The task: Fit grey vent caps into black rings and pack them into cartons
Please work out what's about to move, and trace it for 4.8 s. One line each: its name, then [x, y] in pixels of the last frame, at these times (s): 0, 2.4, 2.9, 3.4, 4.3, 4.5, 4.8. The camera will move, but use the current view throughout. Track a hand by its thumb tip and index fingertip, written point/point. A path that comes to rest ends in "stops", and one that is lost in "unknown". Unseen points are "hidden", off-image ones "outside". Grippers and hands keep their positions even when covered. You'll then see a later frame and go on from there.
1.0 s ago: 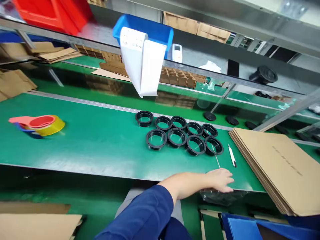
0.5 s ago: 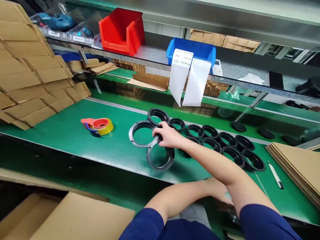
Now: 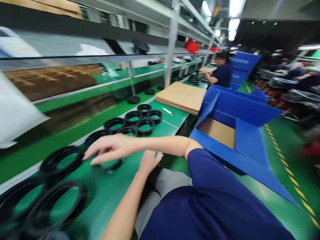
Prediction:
brown cardboard sheet: [218, 132] [253, 56] [189, 73] [184, 94] [179, 99] stops
grey vent cap: hidden hidden hidden hidden hidden [117, 103] [121, 113]
left hand: [162, 156]/[161, 148] [160, 157]/[161, 148] [160, 160]/[161, 149] [162, 162]/[161, 150] unknown
right hand: [96, 163]/[91, 161] outside/[284, 7] [199, 88]/[196, 83] [184, 109]/[182, 107] unknown

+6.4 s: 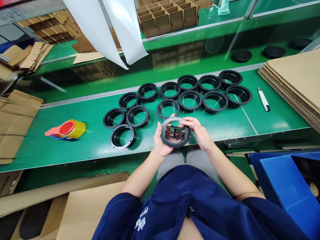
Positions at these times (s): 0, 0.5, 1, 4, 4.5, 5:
grey vent cap: [175, 132] [170, 130] [165, 119] hidden hidden hidden
grey vent cap: hidden hidden hidden [226, 55] [226, 55] [206, 49]
left hand: [160, 119]/[174, 115] [157, 120]/[172, 118] [147, 133]/[157, 132] unknown
right hand: [195, 123]/[180, 123] [168, 146]/[163, 118] [161, 134]/[161, 111] [170, 120]/[168, 120] unknown

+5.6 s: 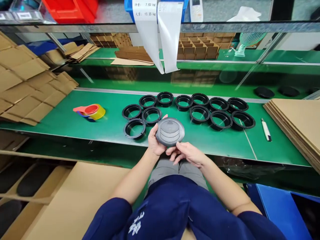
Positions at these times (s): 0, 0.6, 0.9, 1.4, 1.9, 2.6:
grey vent cap: [170, 131] [171, 138] [172, 136] [174, 139] [176, 135] [179, 131]
black plastic ring: [135, 128] [135, 128] [135, 128] [135, 128] [153, 132] [175, 138]
left hand: [157, 123]/[166, 116] [162, 128]/[171, 123] [162, 125]/[172, 122] [170, 128]/[177, 127] unknown
right hand: [175, 143]/[170, 154] [184, 134]/[173, 134] [189, 130]/[177, 130] [170, 153]/[172, 130] unknown

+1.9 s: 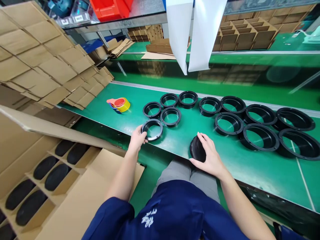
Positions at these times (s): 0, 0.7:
black plastic ring: [168, 134] [192, 144]

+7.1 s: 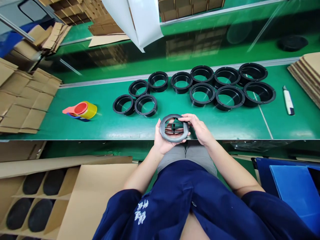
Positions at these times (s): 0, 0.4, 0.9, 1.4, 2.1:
grey vent cap: [174, 128] [175, 128] [174, 125] [178, 123] [168, 119]
black plastic ring: [146, 105] [146, 105] [146, 105] [145, 105] [164, 127]
left hand: [160, 119]/[180, 119] [162, 119]/[179, 119] [164, 117]/[178, 117] [140, 110]/[133, 110] [156, 121]/[161, 119]
right hand: [192, 117]/[179, 121] [194, 117]/[180, 121] [175, 141]/[173, 121] [174, 135]/[175, 111] [164, 131]/[164, 109]

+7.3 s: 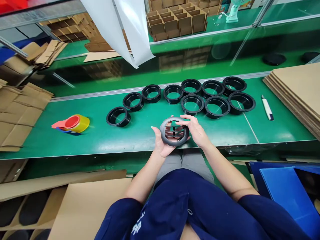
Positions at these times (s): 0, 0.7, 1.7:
grey vent cap: [174, 132] [195, 118] [170, 125]
black plastic ring: [193, 104] [193, 104] [172, 131]
left hand: [153, 122]/[175, 117] [177, 101]/[178, 102] [158, 128]/[159, 126]
right hand: [189, 122]/[176, 123] [188, 130]/[196, 103] [169, 132]/[170, 111]

